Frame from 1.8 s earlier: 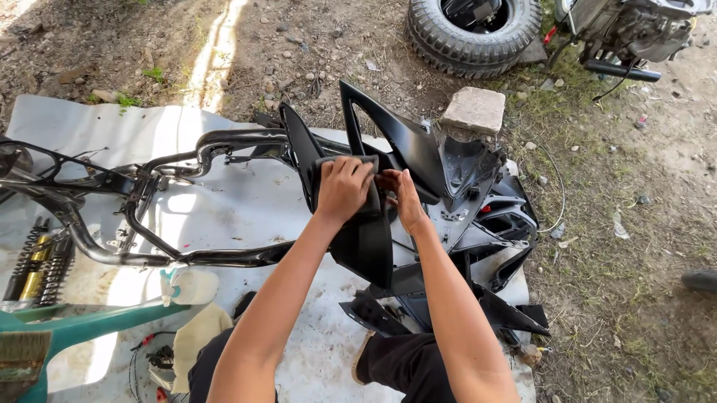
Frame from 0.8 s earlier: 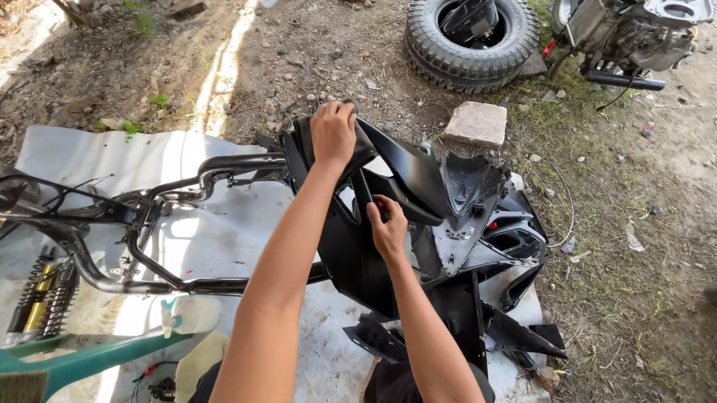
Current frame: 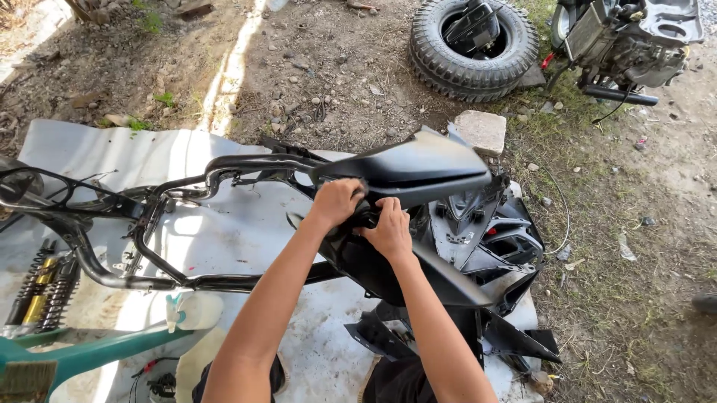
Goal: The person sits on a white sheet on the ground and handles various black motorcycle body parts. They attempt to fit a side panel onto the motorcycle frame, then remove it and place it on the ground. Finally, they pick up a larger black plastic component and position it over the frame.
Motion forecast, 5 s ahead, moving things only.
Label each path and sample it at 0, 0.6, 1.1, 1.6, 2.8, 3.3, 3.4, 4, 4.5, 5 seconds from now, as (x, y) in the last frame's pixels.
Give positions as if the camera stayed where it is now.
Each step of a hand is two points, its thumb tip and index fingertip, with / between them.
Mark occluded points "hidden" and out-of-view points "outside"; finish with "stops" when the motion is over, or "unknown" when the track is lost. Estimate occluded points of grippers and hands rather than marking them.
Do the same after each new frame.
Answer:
black V-shaped motorcycle fairing: (392, 213) (391, 217) (393, 217) (398, 218) (390, 216) (399, 220) (401, 223) (386, 231) (380, 229) (377, 229)
dark wiping cloth: (354, 210) (354, 231) (342, 224) (359, 226) (350, 209) (343, 199) (335, 196) (323, 205) (357, 213) (328, 207)
left hand: (363, 194)/(362, 190) (364, 210)/(365, 207) (363, 210)/(361, 207) (386, 214)/(386, 210) (364, 213)/(357, 198) (349, 204)/(347, 194) (343, 199)/(343, 191) (365, 204)/(366, 202) (392, 209)/(394, 207) (352, 206)/(354, 202)
right hand: (357, 229)/(380, 203) (367, 245)/(405, 202) (365, 246)/(403, 205) (370, 248)/(407, 210) (431, 183)/(434, 184) (440, 195)/(432, 194) (438, 200)/(429, 200) (418, 221)/(419, 221) (415, 221)/(415, 217) (410, 220)/(410, 219)

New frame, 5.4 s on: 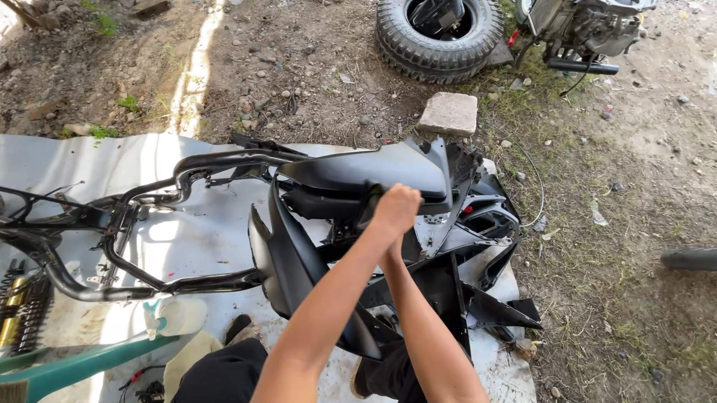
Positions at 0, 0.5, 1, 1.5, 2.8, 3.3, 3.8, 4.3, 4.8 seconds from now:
black V-shaped motorcycle fairing: (345, 222) (340, 215) (352, 219) (345, 234) (322, 217) (322, 217) (342, 206) (362, 190) (362, 42)
dark wiping cloth: (373, 201) (373, 201) (327, 208) (221, 243) outside outside hidden hidden hidden
left hand: (412, 204)/(412, 205) (413, 198)/(411, 199) (334, 196)/(330, 193) (244, 225)/(239, 219) outside (95, 296)/(87, 292) (268, 201)/(257, 199) (292, 160)/(270, 151) outside
right hand: (389, 214)/(388, 206) (375, 212)/(377, 209) (355, 220)/(353, 222) (289, 233)/(294, 229) outside (200, 260)/(206, 251) (429, 189)/(422, 200) (470, 156)/(461, 153) outside

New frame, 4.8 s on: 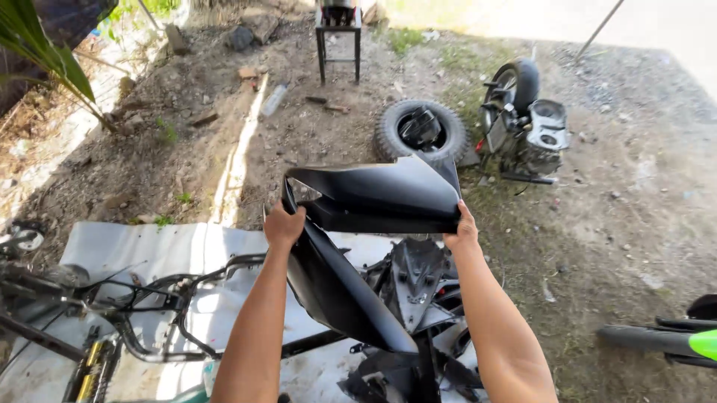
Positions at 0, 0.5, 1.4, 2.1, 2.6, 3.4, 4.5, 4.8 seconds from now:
black V-shaped motorcycle fairing: (358, 224) (409, 225) (541, 257) (507, 217) (490, 200) (512, 165) (442, 114) (422, 101)
left hand: (302, 208)/(280, 198) (350, 193)/(328, 183) (514, 229)/(486, 210) (484, 207)/(452, 200) (471, 192)/(443, 192) (491, 168)/(476, 171) (423, 110)/(403, 107) (407, 98)/(390, 94)
right hand: (461, 200)/(454, 199) (545, 214)/(534, 209) (692, 271)/(667, 268) (614, 183)/(597, 186) (589, 154)/(565, 162) (602, 105)/(567, 128) (496, 68)/(493, 91) (471, 58)/(465, 77)

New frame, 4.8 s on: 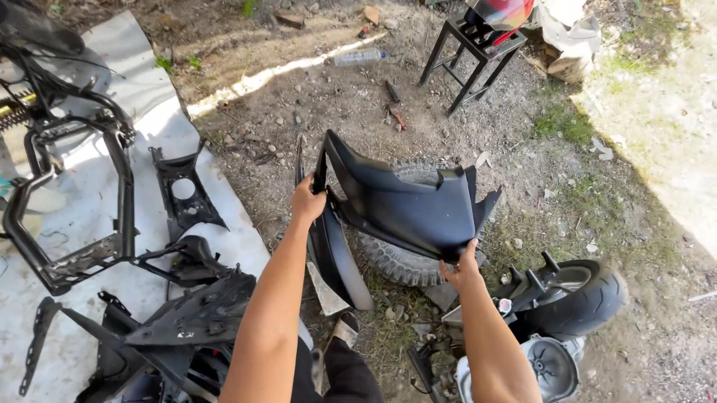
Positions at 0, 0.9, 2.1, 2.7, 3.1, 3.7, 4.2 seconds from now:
black V-shaped motorcycle fairing: (387, 215) (361, 166) (333, 150) (332, 139) (329, 147) stops
left hand: (322, 192)/(314, 170) (318, 99)/(304, 83) (306, 86)/(294, 77) (310, 97)/(299, 86) (310, 93)/(298, 84) (307, 66)/(293, 56) (306, 80)/(290, 67)
right hand: (475, 237)/(459, 246) (430, 144)/(427, 153) (385, 116)/(385, 123) (380, 117)/(380, 121) (378, 99)/(380, 103) (372, 72)/(378, 65) (388, 97)/(395, 87)

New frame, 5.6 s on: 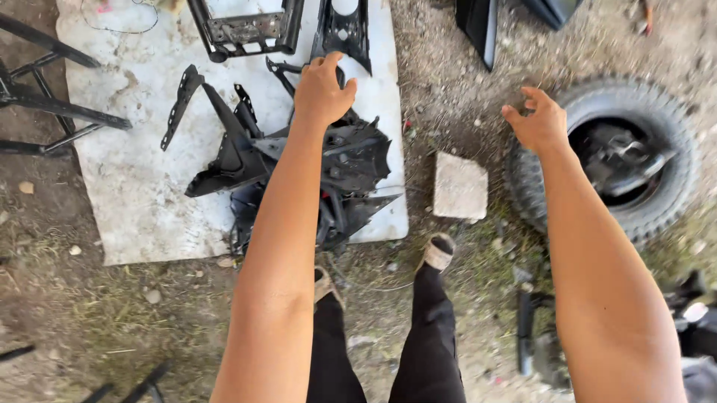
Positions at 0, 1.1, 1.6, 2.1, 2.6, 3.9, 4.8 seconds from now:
large triangular black plastic panel: (336, 154) (340, 137) (359, 133) (408, 135) (403, 149) (377, 105) outside
left hand: (352, 81)/(339, 54) (327, 164)/(330, 133) (322, 148)/(345, 128) (356, 141)/(393, 130) (346, 142)/(385, 137) (319, 99)/(365, 96) outside
right hand: (504, 110)/(527, 89) (389, 159)/(396, 161) (413, 167)/(420, 161) (479, 192)/(494, 186) (486, 216)/(498, 209) (460, 182)/(489, 189) (272, 69)/(291, 58)

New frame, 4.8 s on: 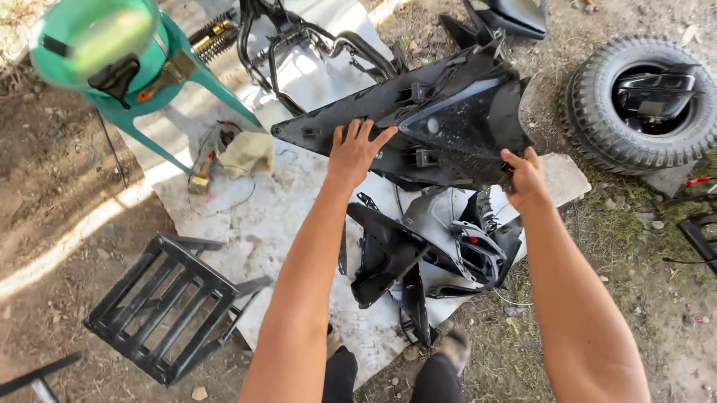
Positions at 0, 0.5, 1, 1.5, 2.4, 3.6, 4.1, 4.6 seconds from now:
large triangular black plastic panel: (417, 125) (423, 96) (385, 64) (381, 105) (378, 129) (381, 130) (378, 135) (373, 137)
left hand: (354, 156)/(393, 127) (349, 126)/(394, 98) (317, 84)/(360, 62) (330, 104)/(364, 93) (340, 152)/(358, 130) (355, 171)/(369, 154) (358, 181)/(366, 158) (356, 159)/(362, 147)
right hand: (504, 147)/(506, 134) (516, 130)/(522, 123) (464, 101)/(472, 95) (439, 148)/(454, 153) (430, 138)/(440, 140) (392, 155)/(406, 148) (385, 162)/(402, 155) (384, 161)/(401, 154)

